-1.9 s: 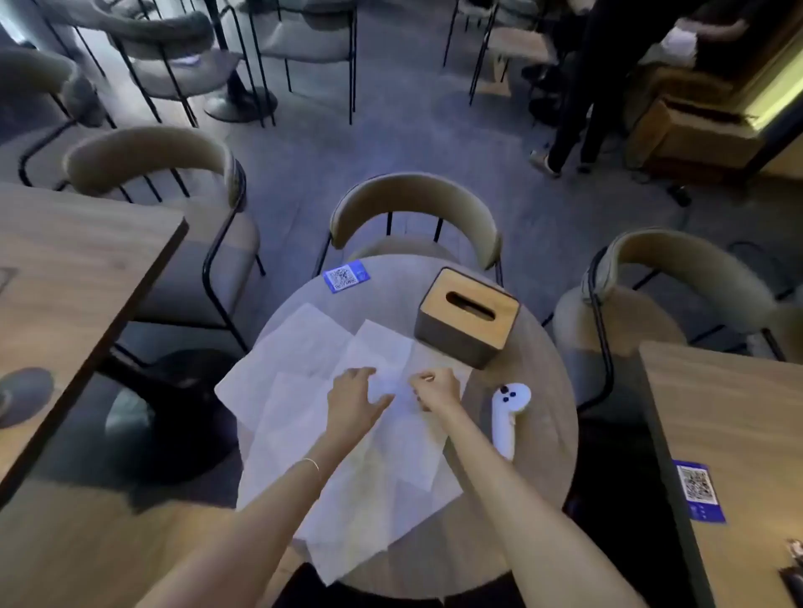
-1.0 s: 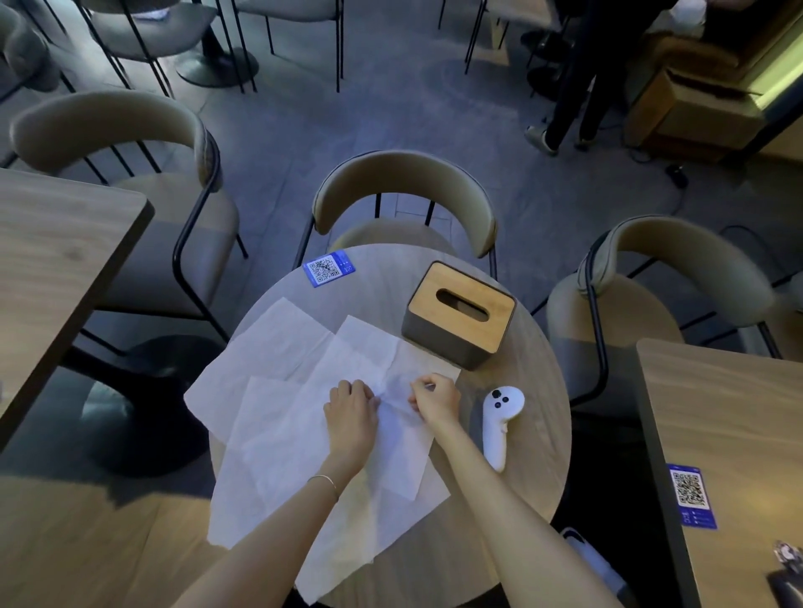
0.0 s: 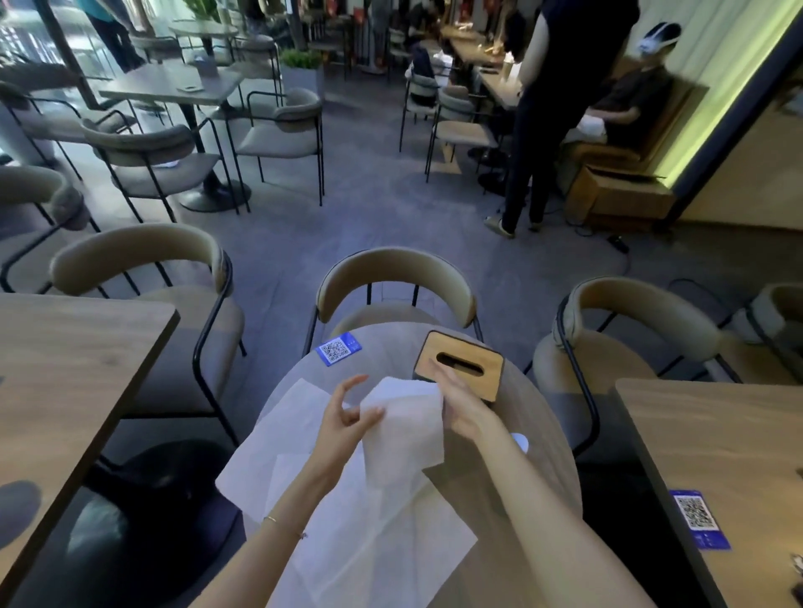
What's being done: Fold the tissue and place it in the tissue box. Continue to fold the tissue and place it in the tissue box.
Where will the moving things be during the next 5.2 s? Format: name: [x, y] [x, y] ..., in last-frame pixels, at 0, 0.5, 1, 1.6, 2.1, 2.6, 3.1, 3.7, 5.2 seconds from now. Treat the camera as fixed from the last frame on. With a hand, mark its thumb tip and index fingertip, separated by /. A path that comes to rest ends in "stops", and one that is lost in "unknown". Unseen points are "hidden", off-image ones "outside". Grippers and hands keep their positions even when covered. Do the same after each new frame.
white tissue: [404, 426] [415, 403] [430, 396] [437, 413] [403, 412] [393, 383] [473, 364] [462, 377] hidden
white tissue: [389, 539] [389, 539] [389, 539] [389, 539] [389, 539] [389, 539] [389, 539] [389, 539] [452, 411]
slotted wooden lid: [460, 365] [460, 365] [460, 365] [456, 361] [376, 342] [369, 354] [374, 362] stops
left hand: [382, 405]/[373, 378] [416, 391]/[413, 358] [411, 375]/[405, 373] [421, 379]/[430, 382] [384, 385]/[390, 390] [375, 352]/[383, 350] [450, 360]/[447, 331] [450, 364]/[449, 358] [437, 413]/[432, 431]
right hand: [418, 359]/[422, 361] [434, 392]/[433, 355] [453, 373]/[451, 371] [430, 377]/[436, 362] [374, 363]/[366, 345] [368, 320]/[367, 341] [485, 363]/[487, 360] [475, 373]/[482, 370] [445, 345]/[443, 331]

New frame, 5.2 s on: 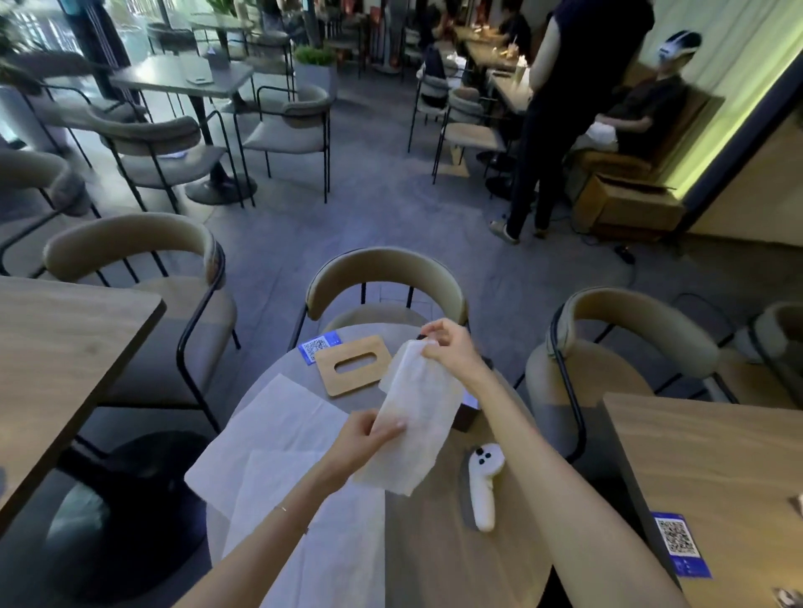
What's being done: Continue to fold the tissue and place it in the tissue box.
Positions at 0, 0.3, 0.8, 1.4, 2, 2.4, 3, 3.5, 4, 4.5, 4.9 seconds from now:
white tissue: [412, 420] [406, 407] [410, 370] [453, 365] [444, 373] [451, 381] stops
white tissue: [307, 533] [307, 533] [307, 533] [307, 533] [307, 533] [304, 501] [311, 450] [385, 336] [418, 314] [462, 291] [443, 322]
left hand: [406, 420]/[399, 438] [405, 376]/[402, 370] [392, 330]/[394, 330] [433, 363]/[442, 357] [431, 355]/[433, 342] [359, 490]/[271, 474] [344, 445]/[290, 420] [368, 341]/[339, 339] [372, 301]/[328, 268] [452, 315]/[440, 307] [446, 295]/[440, 297]
right hand: [421, 350]/[420, 335] [393, 361]/[390, 349] [418, 354]/[417, 345] [469, 368]/[476, 363] [465, 371]/[471, 364] [337, 449]/[328, 441] [336, 403]/[336, 403] [431, 302]/[427, 306] [475, 290]/[475, 293] [463, 249]/[477, 266] [459, 254]/[461, 258]

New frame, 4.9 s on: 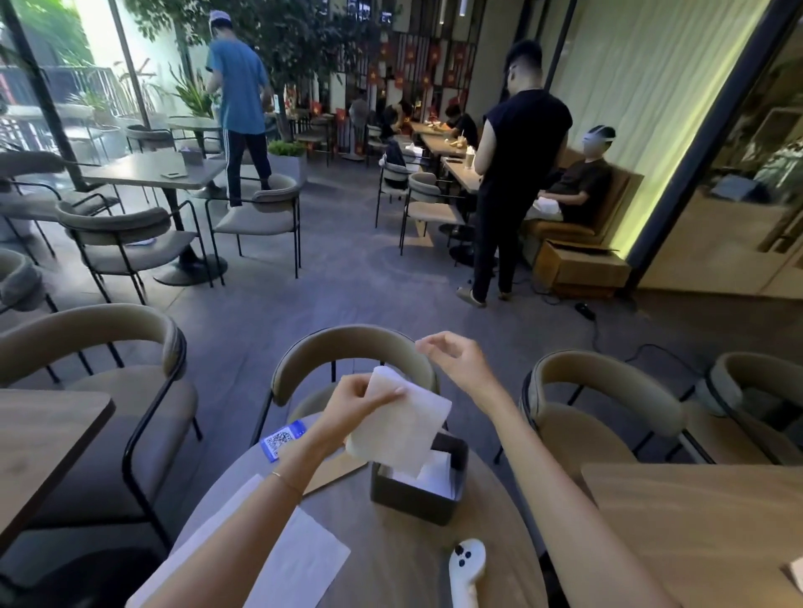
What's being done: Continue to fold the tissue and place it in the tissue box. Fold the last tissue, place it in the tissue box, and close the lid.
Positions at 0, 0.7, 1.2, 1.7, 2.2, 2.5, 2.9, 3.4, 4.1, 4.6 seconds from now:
white tissue: [399, 424] [425, 454] [426, 466] [421, 478] [433, 473] stops
white tissue: [257, 558] [257, 558] [257, 558] [257, 558] [247, 575] [244, 589] [269, 518] [352, 469] [377, 440] [388, 454]
left hand: [405, 388]/[400, 389] [411, 436]/[400, 414] [406, 452]/[408, 437] [405, 462]/[403, 444] [251, 559]/[203, 542] outside/[218, 600] [265, 502]/[291, 549] [331, 443]/[343, 446] [373, 412]/[357, 383] [394, 416]/[384, 396]
right hand: [415, 344]/[419, 346] [447, 441]/[442, 427] [442, 440]/[442, 428] [427, 462]/[427, 458] [302, 489]/[291, 489] [291, 538]/[292, 537] [310, 475]/[313, 479] [360, 487]/[372, 492] [382, 424]/[390, 387] [384, 420]/[390, 438]

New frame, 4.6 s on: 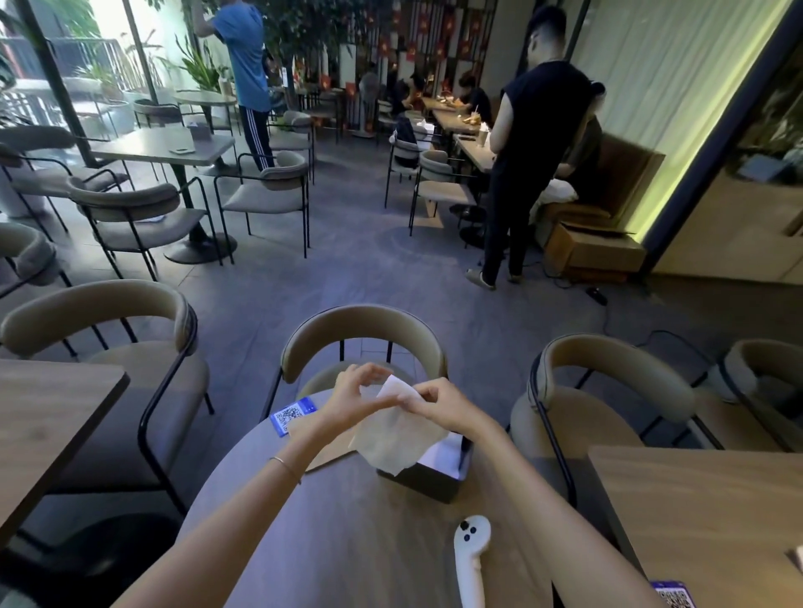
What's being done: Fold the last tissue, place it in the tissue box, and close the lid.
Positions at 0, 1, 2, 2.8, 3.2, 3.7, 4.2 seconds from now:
white tissue: [397, 430] [427, 452] [368, 550] stops
slotted wooden lid: [329, 444] [329, 444] [329, 444] [338, 429] [333, 438] [345, 440] [364, 499]
dark gray tissue box: [427, 461] [427, 461] [357, 541] stops
left hand: [403, 394]/[393, 374] [405, 450]/[406, 425] [334, 535]/[335, 513] [329, 419]/[333, 416] [319, 441]/[295, 429] [321, 430]/[296, 416] [334, 495]/[321, 458]
right hand: [393, 397]/[399, 415] [441, 444]/[446, 443] [392, 503]/[386, 498] [367, 430]/[367, 436] [347, 439]/[360, 419] [364, 425]/[386, 408] [386, 494]/[397, 449]

